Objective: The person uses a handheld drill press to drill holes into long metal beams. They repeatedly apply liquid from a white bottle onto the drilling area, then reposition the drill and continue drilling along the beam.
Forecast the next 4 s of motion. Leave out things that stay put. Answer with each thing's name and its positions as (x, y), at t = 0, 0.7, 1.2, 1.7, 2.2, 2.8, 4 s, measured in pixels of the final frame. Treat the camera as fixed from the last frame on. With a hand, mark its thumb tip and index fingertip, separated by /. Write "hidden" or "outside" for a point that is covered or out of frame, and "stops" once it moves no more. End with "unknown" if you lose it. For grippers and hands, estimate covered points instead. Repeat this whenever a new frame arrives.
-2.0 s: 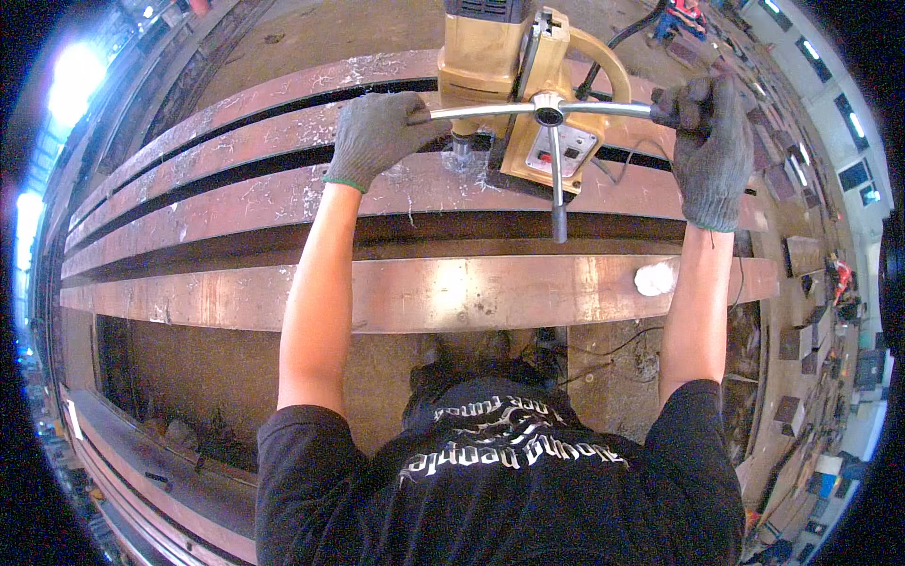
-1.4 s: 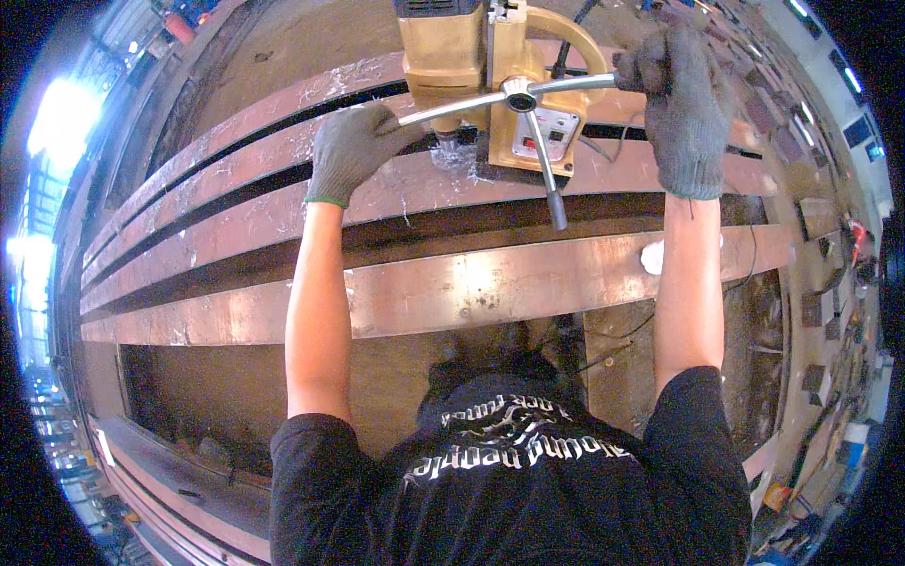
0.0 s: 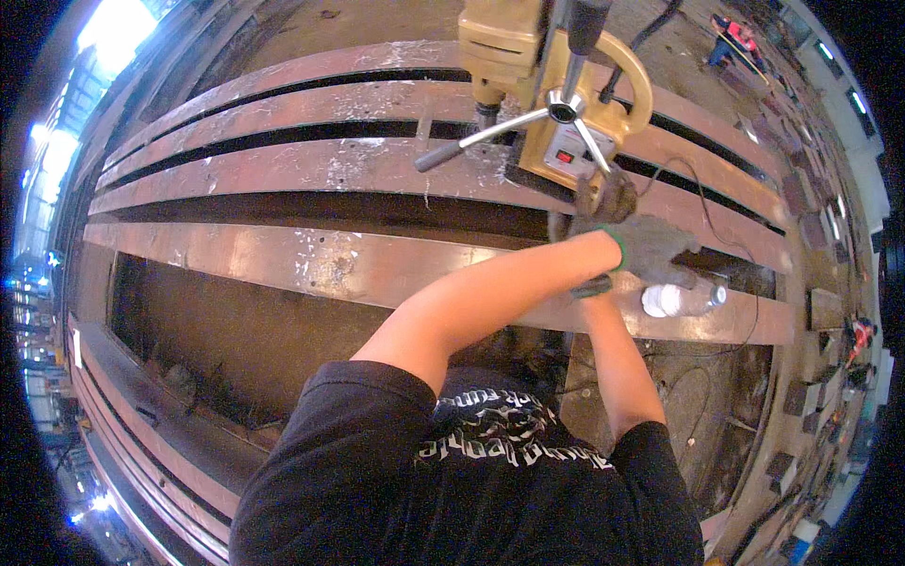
yellow magnetic drill press with three-spoke feed handle: (549, 88) (564, 94) (565, 100) (561, 97) (555, 92) (553, 92) (557, 101)
short flat metal strip: (424, 129) (426, 129) (478, 150) (456, 133) (466, 152) (451, 158) (417, 160)
left hand: (685, 291)/(693, 257) (432, 132)/(417, 135) (475, 163)/(476, 152) (476, 160)/(474, 163) (468, 154)/(465, 174) (448, 187)/(440, 186) (426, 165)/(426, 155)
right hand: (572, 201)/(589, 198) (523, 169)/(517, 182) (524, 172)/(519, 184) (527, 170)/(522, 185) (528, 171)/(522, 185) (530, 173)/(527, 190) (541, 179)/(540, 197)

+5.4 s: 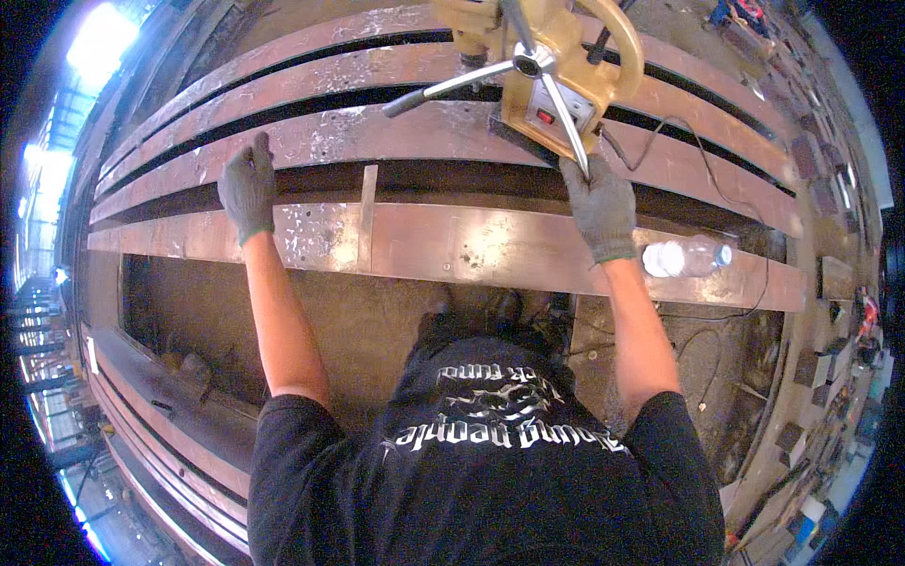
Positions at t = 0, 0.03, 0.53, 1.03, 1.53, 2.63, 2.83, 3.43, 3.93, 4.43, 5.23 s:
yellow magnetic drill press with three-spoke feed handle: (534, 54) (535, 54) (509, 61) (532, 80) (517, 94) (527, 91) (525, 86) (522, 87) (523, 90) (524, 90) (526, 79)
left hand: (275, 150)/(243, 128) (270, 142)/(240, 120) (281, 63)/(256, 46) (478, 5)/outside outside outside outside outside outside outside (650, 155)/(596, 101)
right hand: (566, 159)/(583, 158) (571, 159)/(588, 155) (655, 98)/(657, 83) (662, 120)/(673, 105) (658, 92)/(689, 72) (648, 131)/(657, 124) (659, 125)/(672, 120) (656, 126)/(667, 120) (662, 129)/(673, 123) (687, 116)/(702, 108) (673, 109)/(694, 105)

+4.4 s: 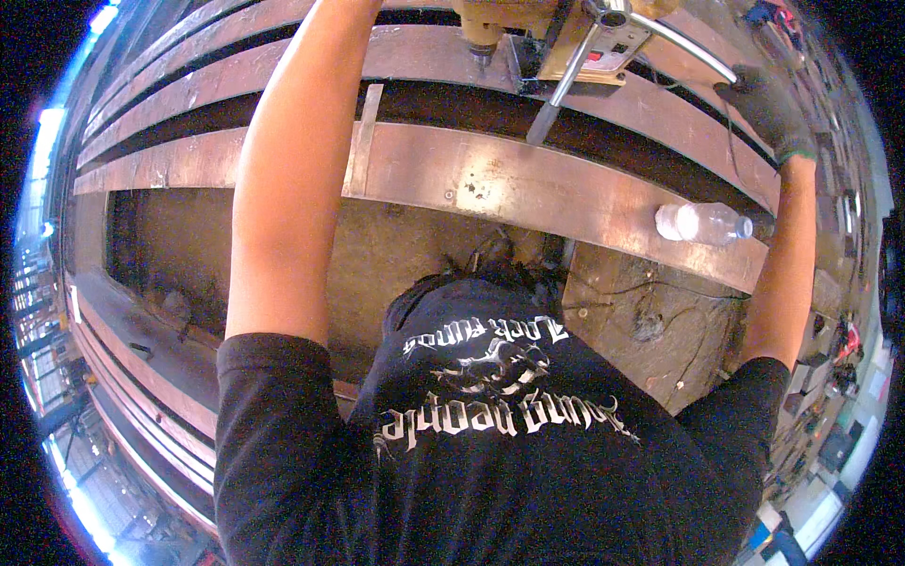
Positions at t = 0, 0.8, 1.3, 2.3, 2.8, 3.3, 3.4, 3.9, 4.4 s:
yellow magnetic drill press with three-spoke feed handle: (559, 21) (558, 16) (551, 13) (576, 13) (570, 15) outside (521, 8) (471, 35) (489, 37)
left hand: outside (678, 115)/(626, 53) (661, 120)/(620, 62) (354, 283)/(359, 287) (362, 280)/(361, 281) (370, 291)/(367, 294) (373, 295)/(369, 297) (381, 296)/(378, 297) (377, 309)/(377, 311)
right hand: (720, 86)/(734, 83) (712, 71)/(730, 76) (706, 72)/(735, 85) (788, 62)/(786, 72) (583, 117)/(564, 126) (483, 25)/(453, 63) (481, 26)/(459, 69) (470, 55)/(470, 75) (504, 60)/(496, 81)

